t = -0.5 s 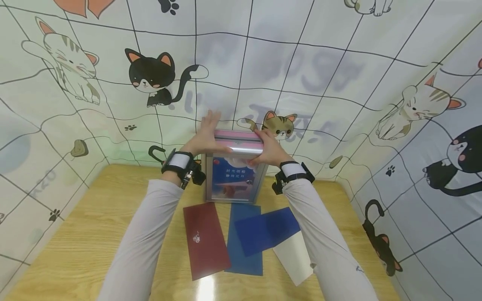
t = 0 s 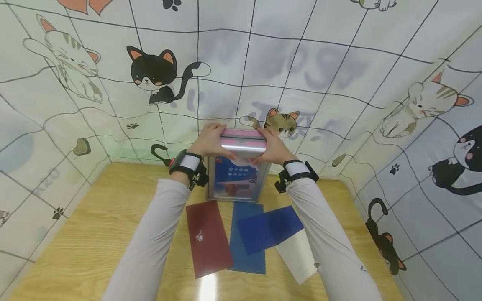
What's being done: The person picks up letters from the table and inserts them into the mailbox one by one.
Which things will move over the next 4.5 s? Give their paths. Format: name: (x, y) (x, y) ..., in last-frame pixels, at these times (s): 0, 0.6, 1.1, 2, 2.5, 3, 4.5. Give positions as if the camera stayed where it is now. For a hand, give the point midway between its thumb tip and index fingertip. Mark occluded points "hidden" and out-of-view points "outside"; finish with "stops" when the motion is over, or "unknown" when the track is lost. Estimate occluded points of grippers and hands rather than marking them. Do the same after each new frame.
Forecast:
right hand: (258, 145) (260, 144) (280, 159) (279, 209) (279, 218) (283, 219) (295, 212)

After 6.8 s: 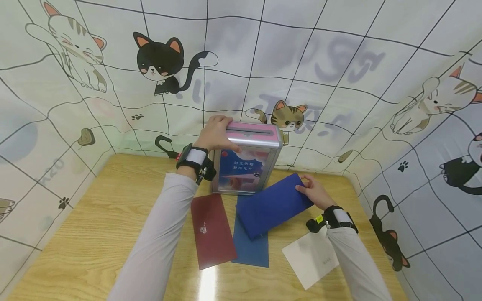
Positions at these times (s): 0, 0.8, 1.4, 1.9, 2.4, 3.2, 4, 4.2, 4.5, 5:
dark blue envelope: (274, 206) (275, 197) (276, 195) (275, 197) (270, 189) (268, 183) (267, 175) (269, 168) (270, 152) (271, 128)
right hand: (300, 183) (286, 173) (281, 173) (280, 172) (281, 173) (284, 170) (286, 158) (286, 149) (288, 131) (290, 102)

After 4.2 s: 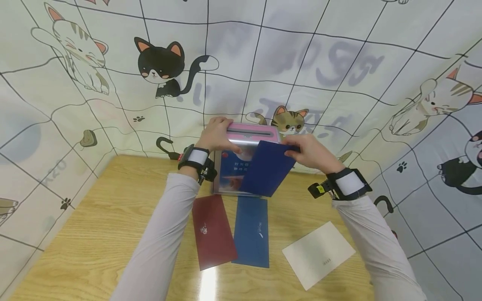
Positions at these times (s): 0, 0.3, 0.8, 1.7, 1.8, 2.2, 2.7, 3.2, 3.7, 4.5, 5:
dark blue envelope: (269, 169) (269, 153) (270, 129) (269, 97) (268, 97) (269, 99) (263, 110) (254, 121) hidden hidden hidden
right hand: (286, 150) (287, 132) (288, 104) (300, 76) (299, 77) (300, 80) (289, 94) (265, 112) (255, 127) (262, 141) (263, 142)

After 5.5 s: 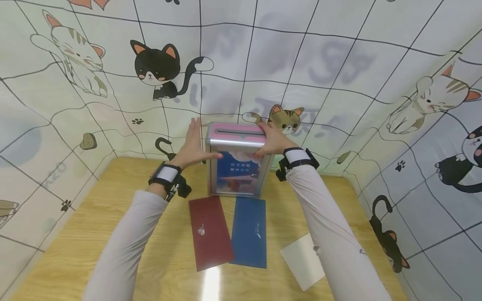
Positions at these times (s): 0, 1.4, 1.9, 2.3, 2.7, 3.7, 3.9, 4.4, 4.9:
left hand: (214, 138) (208, 208) (207, 211) (207, 211) (206, 212) (195, 205) (194, 206) (192, 209) (193, 210)

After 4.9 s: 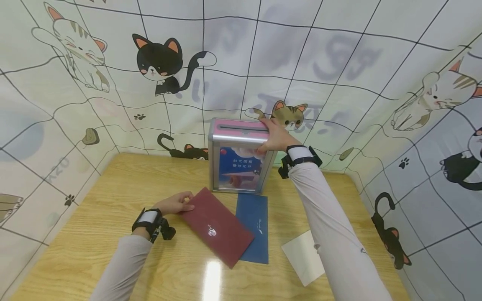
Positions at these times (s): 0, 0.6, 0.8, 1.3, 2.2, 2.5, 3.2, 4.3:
dark red envelope: (215, 227) (221, 216) (223, 214) (225, 209) (219, 180) (220, 176) (225, 175) (234, 139)
left hand: (195, 206) (199, 206) (200, 206) (201, 202) (189, 167) (197, 156) (225, 149) (233, 112)

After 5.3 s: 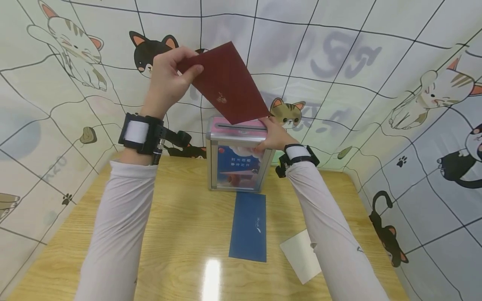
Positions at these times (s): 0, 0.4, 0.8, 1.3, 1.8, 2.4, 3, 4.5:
dark red envelope: (226, 84) (230, 93) (233, 108) (241, 118) hidden hidden hidden hidden
left hand: (205, 63) (212, 74) (224, 96) (237, 115) (227, 115) (235, 129) stops
right hand: (258, 135) (258, 137) (259, 135) (259, 135) (260, 134) (259, 135) (260, 132) (328, 217)

